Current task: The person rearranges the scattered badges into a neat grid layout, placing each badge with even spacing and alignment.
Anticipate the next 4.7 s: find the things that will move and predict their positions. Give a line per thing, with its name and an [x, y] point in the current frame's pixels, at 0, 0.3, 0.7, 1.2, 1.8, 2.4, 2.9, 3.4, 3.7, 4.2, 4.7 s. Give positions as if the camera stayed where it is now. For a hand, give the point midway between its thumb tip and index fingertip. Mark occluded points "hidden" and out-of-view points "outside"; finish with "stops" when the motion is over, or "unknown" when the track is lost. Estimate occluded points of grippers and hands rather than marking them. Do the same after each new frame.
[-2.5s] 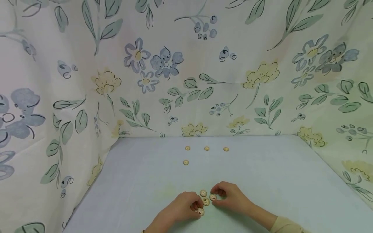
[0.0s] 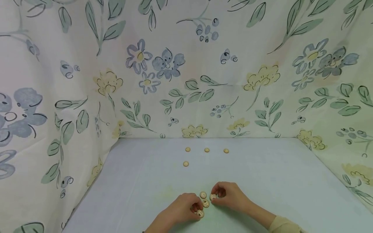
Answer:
round wooden badge: [213, 197] [212, 192] [211, 180] [208, 168] [207, 163] stops
right hand: [212, 199] [211, 194] [209, 183] [207, 170] [207, 164] [207, 165] [207, 165] [207, 166] [210, 168] [212, 182] [211, 196]

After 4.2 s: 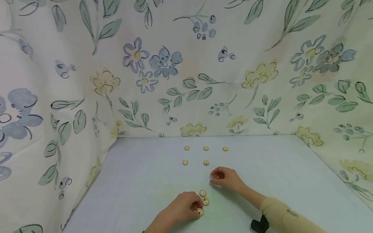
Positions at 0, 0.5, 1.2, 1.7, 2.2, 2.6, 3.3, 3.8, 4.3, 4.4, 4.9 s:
round wooden badge: [206, 202] [206, 202] [205, 202] [205, 201] [205, 201] [206, 201] [214, 189] [222, 174] [227, 164] stops
right hand: [211, 180] [210, 194] [205, 203] [204, 203] [204, 203] [205, 203] [213, 190] [222, 175] [227, 165] stops

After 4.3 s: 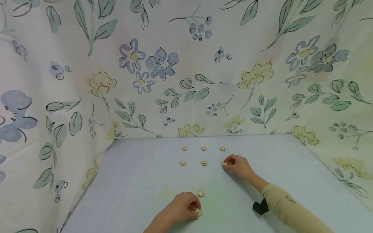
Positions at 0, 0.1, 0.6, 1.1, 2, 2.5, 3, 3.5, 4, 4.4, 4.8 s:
right hand: [225, 165] [225, 164] [226, 164] [226, 164] [226, 164] [226, 164] [222, 169] [212, 180] [202, 191] [199, 194] [200, 194]

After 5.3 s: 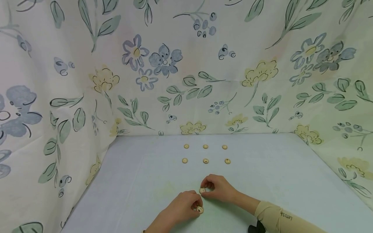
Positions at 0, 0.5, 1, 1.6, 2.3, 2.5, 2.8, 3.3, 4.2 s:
round wooden badge: [202, 190] [202, 190] [202, 188] [188, 181] [182, 178] stops
right hand: [202, 192] [202, 192] [201, 190] [186, 182] [181, 181] [180, 181] [180, 181] [189, 182] [205, 190]

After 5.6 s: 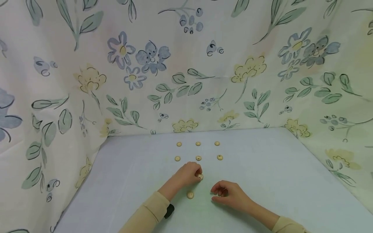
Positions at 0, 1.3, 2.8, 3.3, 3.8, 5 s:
round wooden badge: [190, 195] [190, 195] [190, 195] [190, 196] [194, 195] [223, 176]
left hand: [200, 178] [187, 180] [178, 202] stops
right hand: [212, 196] [210, 196] [188, 197] [189, 198] [193, 198] [223, 178]

